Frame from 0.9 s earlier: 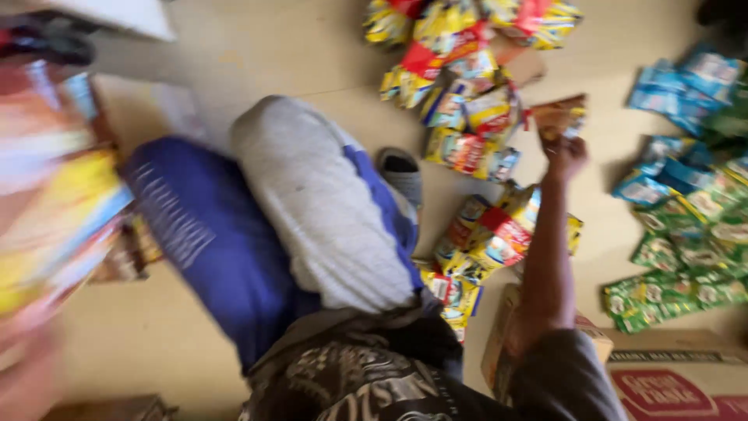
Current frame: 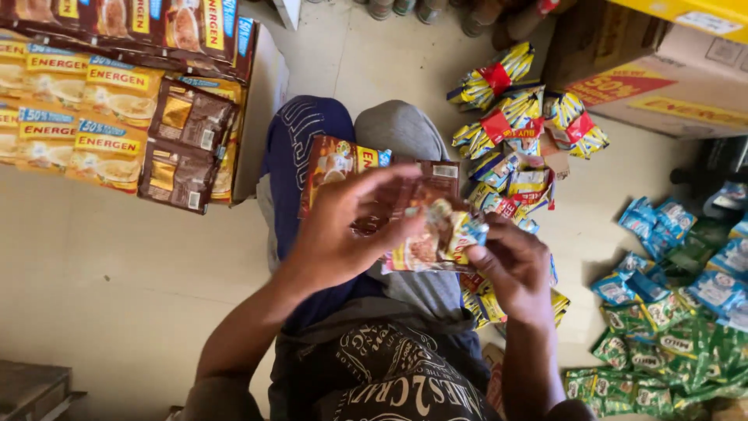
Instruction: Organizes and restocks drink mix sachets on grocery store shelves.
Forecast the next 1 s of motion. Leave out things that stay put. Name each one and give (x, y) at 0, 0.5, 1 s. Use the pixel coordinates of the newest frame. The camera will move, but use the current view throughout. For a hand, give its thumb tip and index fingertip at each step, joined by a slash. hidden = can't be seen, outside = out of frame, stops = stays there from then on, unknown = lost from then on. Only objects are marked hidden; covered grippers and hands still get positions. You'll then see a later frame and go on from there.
single brown Energen sachet: (435, 234) (406, 227) (434, 246)
left hand: (419, 223)/(415, 180) (381, 184)/(389, 179) (395, 211)/(398, 195)
right hand: (475, 249)/(473, 238) (422, 250)/(447, 234) (497, 234)/(501, 237)

